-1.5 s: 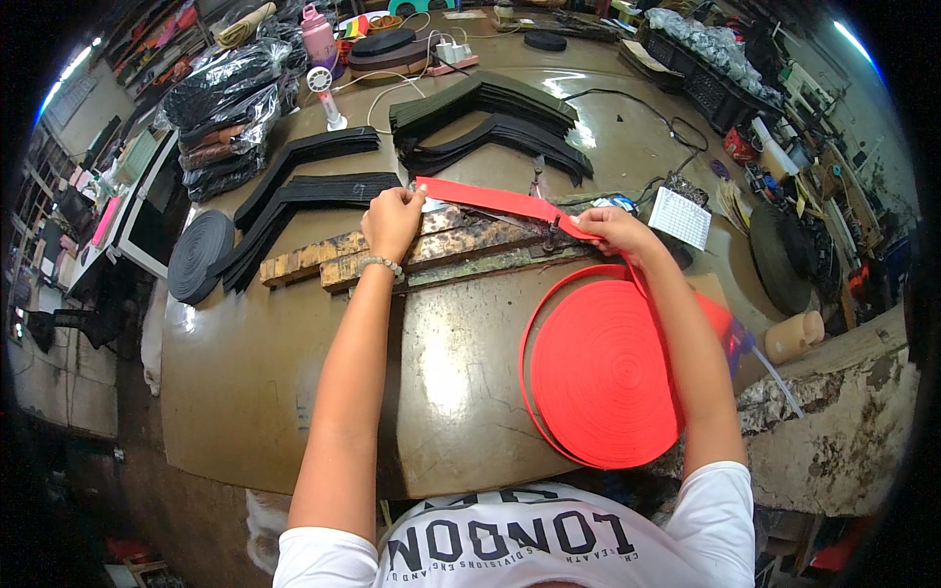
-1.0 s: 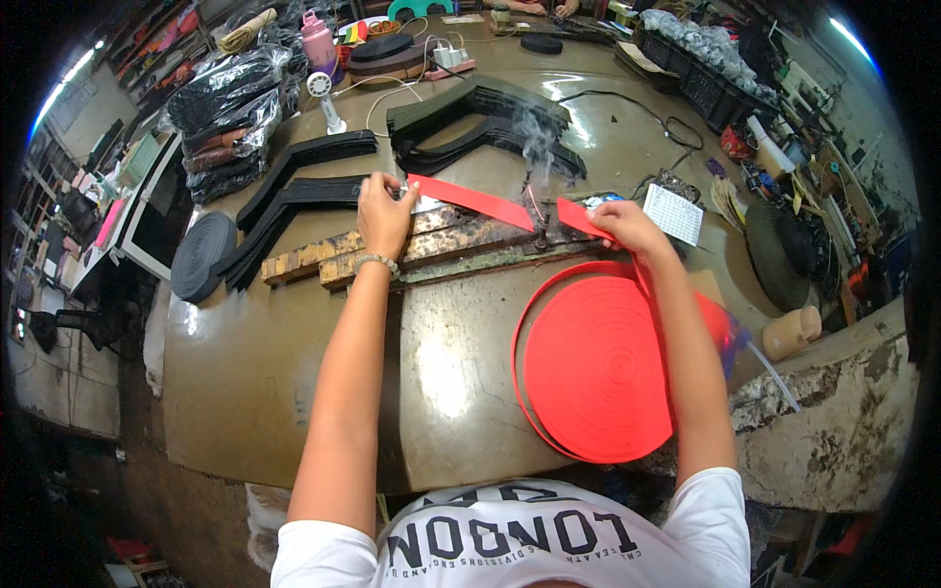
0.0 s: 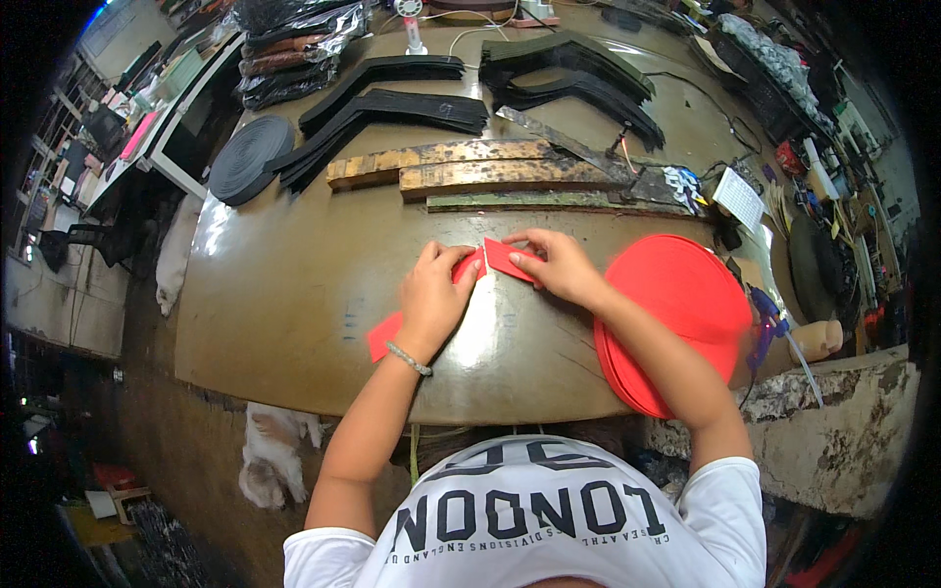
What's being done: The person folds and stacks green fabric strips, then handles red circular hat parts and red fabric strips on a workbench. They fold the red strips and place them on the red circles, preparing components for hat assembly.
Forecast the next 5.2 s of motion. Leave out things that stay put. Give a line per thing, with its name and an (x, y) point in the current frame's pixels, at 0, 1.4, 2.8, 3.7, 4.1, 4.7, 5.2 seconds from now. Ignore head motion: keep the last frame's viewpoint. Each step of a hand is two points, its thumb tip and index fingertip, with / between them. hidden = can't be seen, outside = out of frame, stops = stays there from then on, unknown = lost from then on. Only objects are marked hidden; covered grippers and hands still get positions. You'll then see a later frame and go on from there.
roll of red webbing: (682, 312) (683, 314) (658, 332) (679, 323) (676, 324) (646, 331) (660, 336)
red webbing strip: (426, 306) (434, 296) (506, 118) (320, 195) (259, 265) stops
left hand: (477, 266)/(468, 253) (470, 257)/(464, 250) (500, 121)/(485, 136) (328, 200)/(321, 194) (304, 199)/(295, 187) (499, 112)/(495, 117) (514, 121)/(488, 126)
right hand: (512, 258)/(508, 243) (511, 258)/(510, 240) (641, 173)/(646, 189) (822, 252)/(817, 243) unknown

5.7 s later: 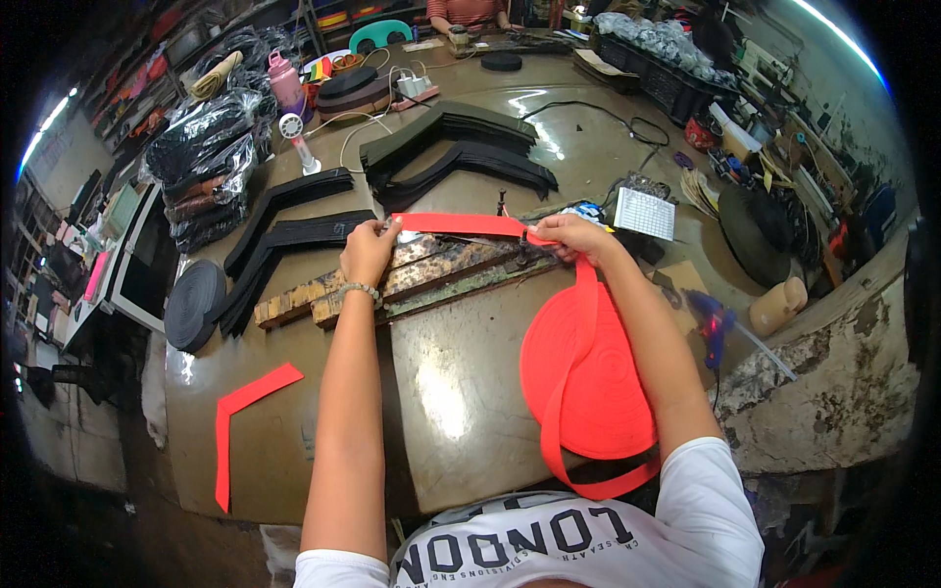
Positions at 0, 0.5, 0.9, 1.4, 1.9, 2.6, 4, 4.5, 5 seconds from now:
roll of red webbing: (595, 373) (592, 372) (606, 370) (599, 386) (608, 354) (603, 357) (601, 370) stops
red webbing strip: hidden hidden (460, 230) (377, 347) (368, 392) (365, 388) (369, 201) (390, 217) (395, 217)
left hand: (402, 220)/(383, 230) (400, 220)/(380, 225) (459, 244)/(454, 214) (430, 298)/(426, 284) (414, 345)/(403, 333) (414, 346)/(404, 335) (381, 202)/(381, 209) (394, 219)/(392, 225) (394, 222)/(389, 237)
right hand: (530, 230)/(538, 240) (528, 232)/(533, 241) (644, 173)/(643, 173) (572, 324)/(574, 311) (441, 329)/(434, 314) (438, 346)/(425, 329) (539, 197)/(557, 216) (532, 205)/(543, 217) (526, 230)/(537, 242)

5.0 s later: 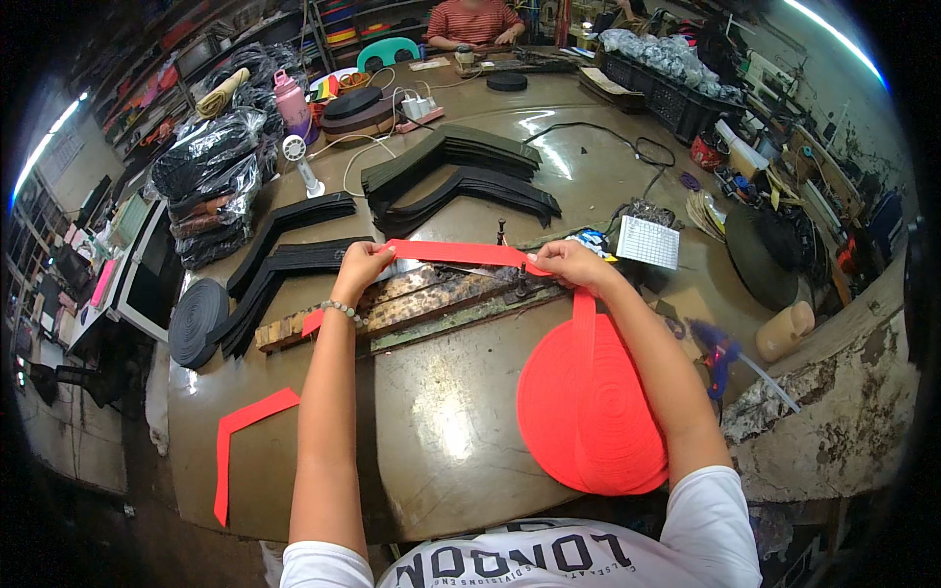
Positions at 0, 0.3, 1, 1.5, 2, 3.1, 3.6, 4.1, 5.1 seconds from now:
roll of red webbing: (597, 404) (595, 404) (606, 401) (598, 399) (611, 410) (598, 392) (574, 406) (574, 389) (556, 393)
red webbing strip: (391, 248) (392, 249) (208, 387) (218, 414) stops
left hand: (395, 249)/(391, 263) (395, 248)/(391, 262) (216, 387)/(212, 379) (209, 414)/(200, 405) (535, 392)/(554, 377) (566, 393)/(578, 384) (560, 399)/(567, 395) (572, 431)/(584, 407) (564, 417)/(558, 406)
right hand: (527, 259)/(539, 270) (526, 262)/(536, 272) (636, 261)/(624, 267) (624, 285)/(613, 288) (756, 312)/(724, 310) (667, 430)/(684, 409) (641, 500)/(650, 481) (619, 575)/(624, 572) (623, 561)/(623, 563)

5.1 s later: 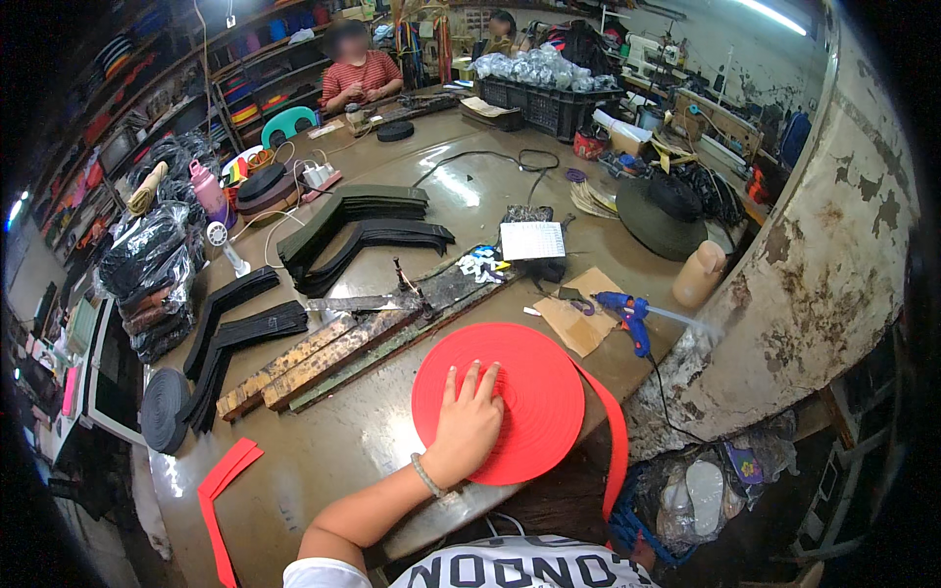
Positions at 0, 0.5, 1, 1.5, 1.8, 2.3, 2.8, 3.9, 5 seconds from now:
roll of red webbing: (500, 401) (498, 400) (497, 402) (518, 413) (513, 407) (520, 393) (500, 390) (503, 397) (480, 384)
left hand: (497, 413)/(490, 405) (491, 410)/(491, 393) (500, 414)/(496, 388) (513, 431)/(510, 408) (587, 456)/(596, 399) (551, 485)/(589, 425) (486, 431)/(482, 387) (491, 411)/(485, 393) (479, 402)/(474, 383)
right hand: (634, 536)/(636, 538) (598, 449)/(597, 451) (601, 434)/(606, 432) (623, 491)/(628, 485) (634, 431)/(623, 431) (613, 463)/(609, 467) (610, 424)/(616, 411) (587, 407)/(582, 409) (583, 467)/(585, 469)

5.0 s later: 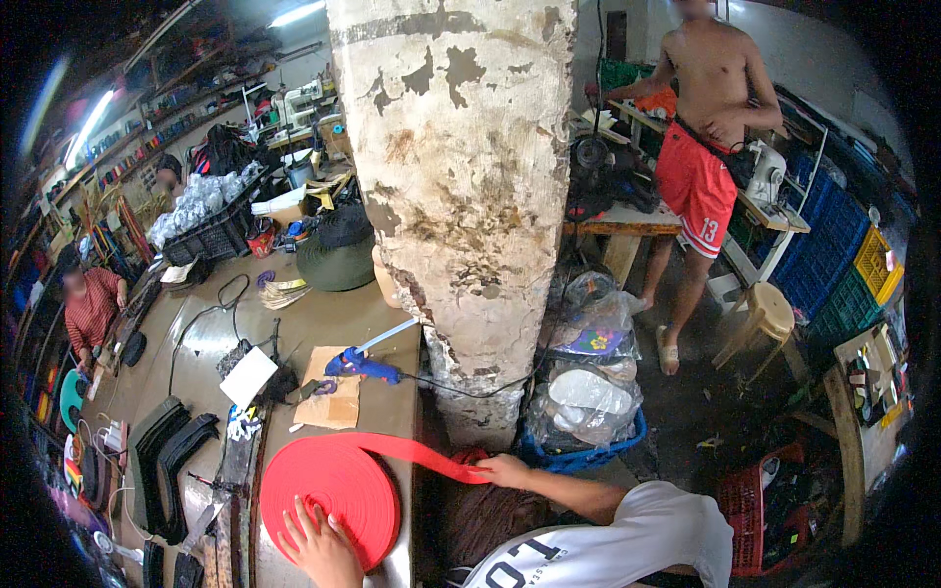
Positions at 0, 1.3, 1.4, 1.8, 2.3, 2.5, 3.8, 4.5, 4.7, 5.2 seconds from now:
roll of red webbing: (329, 503) (328, 492) (329, 496) (330, 500) (335, 499) (334, 497) (333, 489) (340, 487) (329, 492) (321, 488)
left hand: (329, 521)/(315, 511) (337, 516)/(316, 509) (337, 521)/(320, 519) (353, 522)/(322, 498) (349, 521)/(322, 496) (349, 522)/(322, 498) (342, 505)/(315, 492) (343, 507)/(323, 489) (336, 512)/(320, 494) (370, 539)/(372, 517)
right hand: (476, 475)/(481, 473) (433, 461)/(427, 452) (417, 488)/(420, 476) (327, 422)/(340, 419) (285, 426)/(290, 418) (304, 424)/(306, 416) (461, 461)/(466, 461) (493, 408)/(486, 399) (388, 436)/(379, 423) (371, 442)/(366, 427)

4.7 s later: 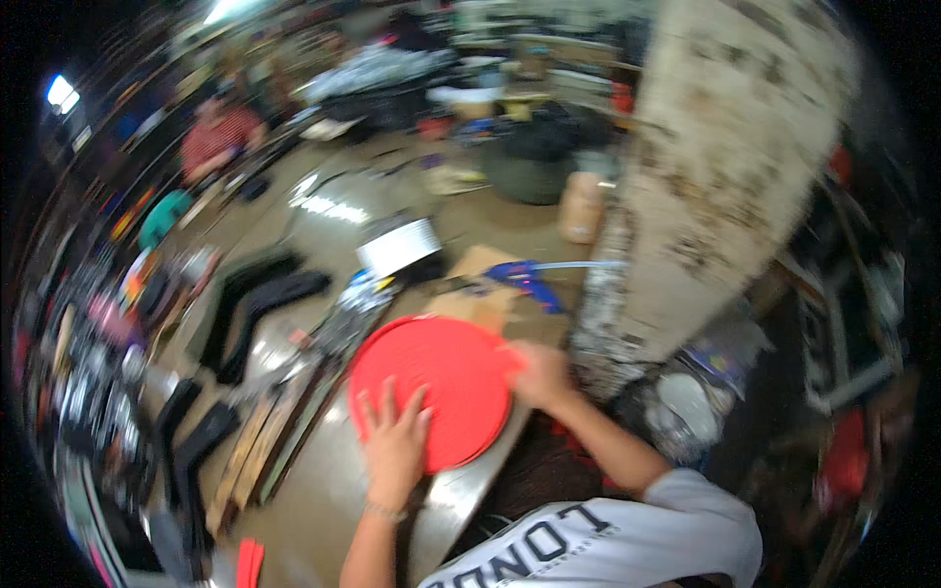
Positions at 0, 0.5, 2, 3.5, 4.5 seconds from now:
roll of red webbing: (431, 392) (422, 385) (459, 368) (436, 392) (438, 391)
red webbing strip: (246, 566) hidden outside stops
left hand: (430, 416)/(421, 391) (502, 471)/(513, 447) outside (249, 386)/(250, 402) (239, 387)/(222, 387)
right hand: (516, 361)/(514, 344) (496, 359)/(497, 343) (530, 309)/(530, 296) (303, 323)/(326, 316) (351, 288)/(354, 295)

